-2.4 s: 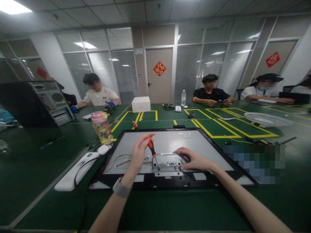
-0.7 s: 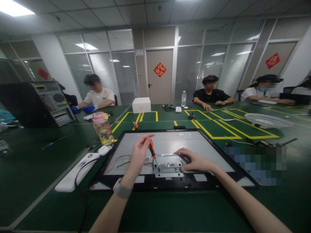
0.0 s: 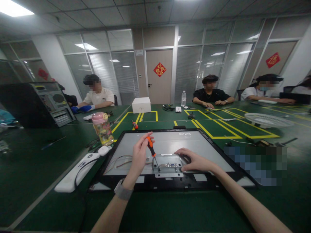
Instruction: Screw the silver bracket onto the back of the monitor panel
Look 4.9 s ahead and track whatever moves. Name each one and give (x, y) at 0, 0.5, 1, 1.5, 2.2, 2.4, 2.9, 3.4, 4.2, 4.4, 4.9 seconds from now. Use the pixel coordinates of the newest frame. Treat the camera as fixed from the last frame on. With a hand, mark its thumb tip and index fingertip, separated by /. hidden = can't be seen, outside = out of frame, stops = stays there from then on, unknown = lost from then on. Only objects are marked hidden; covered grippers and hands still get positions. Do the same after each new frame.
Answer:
left hand: (149, 138)/(152, 134) (151, 139)/(153, 138) (153, 141)/(153, 141) (150, 139)/(154, 138) (148, 139)/(153, 139) (154, 142)/(155, 141) (157, 144)/(157, 142) (152, 141)/(155, 138) (149, 141)/(155, 136) (153, 142)/(157, 136) (153, 141)/(156, 135)

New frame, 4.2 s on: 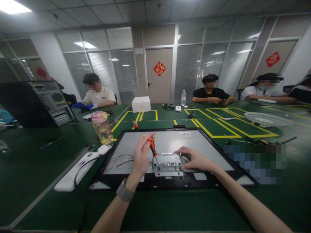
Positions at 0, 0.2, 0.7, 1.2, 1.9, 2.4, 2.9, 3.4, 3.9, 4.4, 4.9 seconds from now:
left hand: (149, 140)/(155, 135) (153, 141)/(157, 135) (153, 140)/(156, 134) (152, 140)/(155, 136) (150, 139)/(153, 136) (153, 140)/(154, 138) (151, 139)/(155, 138) (154, 140)/(155, 140) (154, 140)/(159, 137) (154, 140)/(157, 139) (156, 143)/(158, 139)

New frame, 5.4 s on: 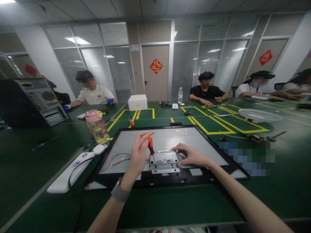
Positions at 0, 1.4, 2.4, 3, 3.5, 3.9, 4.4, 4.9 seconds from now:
orange and black screwdriver: (152, 150) (151, 151) (159, 147) (162, 150) (176, 150) (170, 148) (168, 151) (167, 150)
left hand: (148, 138)/(154, 134) (152, 140)/(154, 137) (159, 142)/(153, 136) (163, 145)/(159, 137) (181, 154)/(182, 146) (169, 138)/(175, 136) (167, 140)/(171, 137) (167, 140)/(170, 137)

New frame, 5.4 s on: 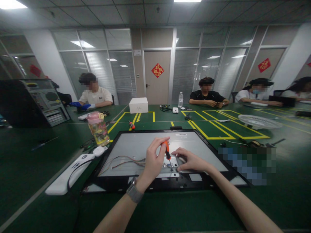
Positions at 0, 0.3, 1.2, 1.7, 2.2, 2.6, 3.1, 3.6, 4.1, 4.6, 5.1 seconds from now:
left hand: (165, 144)/(171, 140) (168, 145)/(172, 140) (167, 145)/(172, 141) (166, 142)/(169, 140) (163, 142)/(168, 140) (163, 143)/(169, 140) (166, 144)/(170, 139) (167, 145)/(170, 142) (167, 144)/(169, 139) (163, 142)/(169, 140) (161, 141)/(166, 136)

